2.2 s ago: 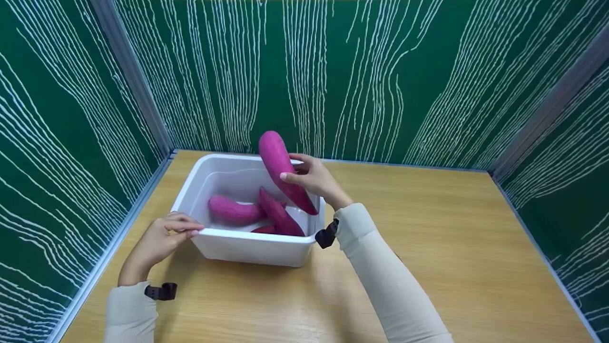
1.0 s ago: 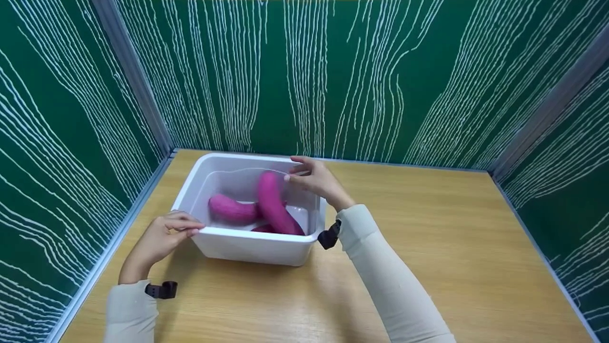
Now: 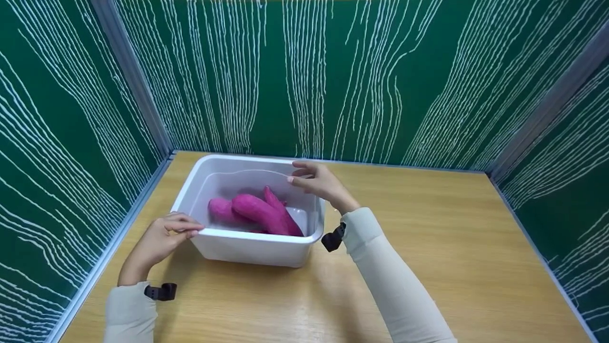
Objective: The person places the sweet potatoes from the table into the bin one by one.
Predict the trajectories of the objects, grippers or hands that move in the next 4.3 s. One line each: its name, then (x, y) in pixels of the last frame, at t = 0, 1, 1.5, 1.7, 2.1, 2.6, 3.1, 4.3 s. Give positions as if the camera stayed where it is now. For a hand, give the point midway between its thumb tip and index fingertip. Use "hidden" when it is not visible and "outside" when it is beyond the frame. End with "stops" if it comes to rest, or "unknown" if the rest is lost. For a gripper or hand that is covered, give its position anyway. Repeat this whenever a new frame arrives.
right hand: (302, 171) (318, 168) (330, 171) (338, 174) (348, 180) (363, 193) (381, 209) (405, 249)

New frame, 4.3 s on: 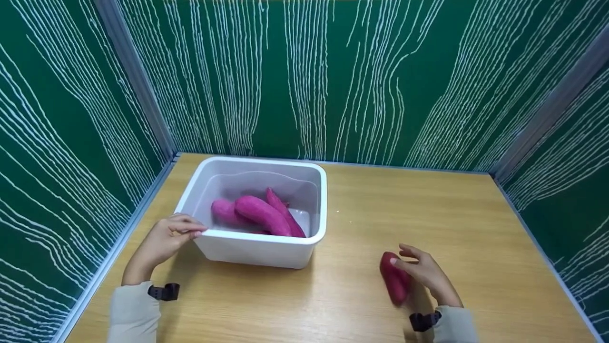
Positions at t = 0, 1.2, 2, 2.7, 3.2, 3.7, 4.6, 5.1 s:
short dark red sweet potato: (394, 278) (394, 279) (393, 279) (391, 276) (387, 262) (385, 254) (380, 239) (376, 230)
right hand: (407, 250) (405, 265) (404, 265) (403, 262) (397, 250) (396, 241) (392, 225) (389, 218)

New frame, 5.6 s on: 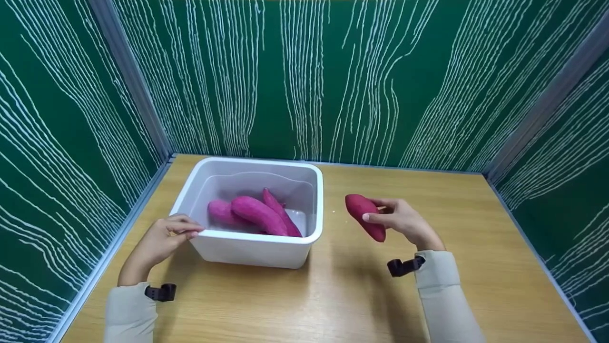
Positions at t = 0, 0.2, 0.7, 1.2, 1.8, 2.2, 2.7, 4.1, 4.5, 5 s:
short dark red sweet potato: (365, 217) (362, 213) (354, 207) (344, 200) (332, 193) (324, 189) (314, 187) (307, 186) (297, 217) (297, 217)
right hand: (377, 208) (374, 204) (364, 198) (355, 192) (341, 185) (332, 181) (321, 177) (315, 178) (318, 178) (320, 179)

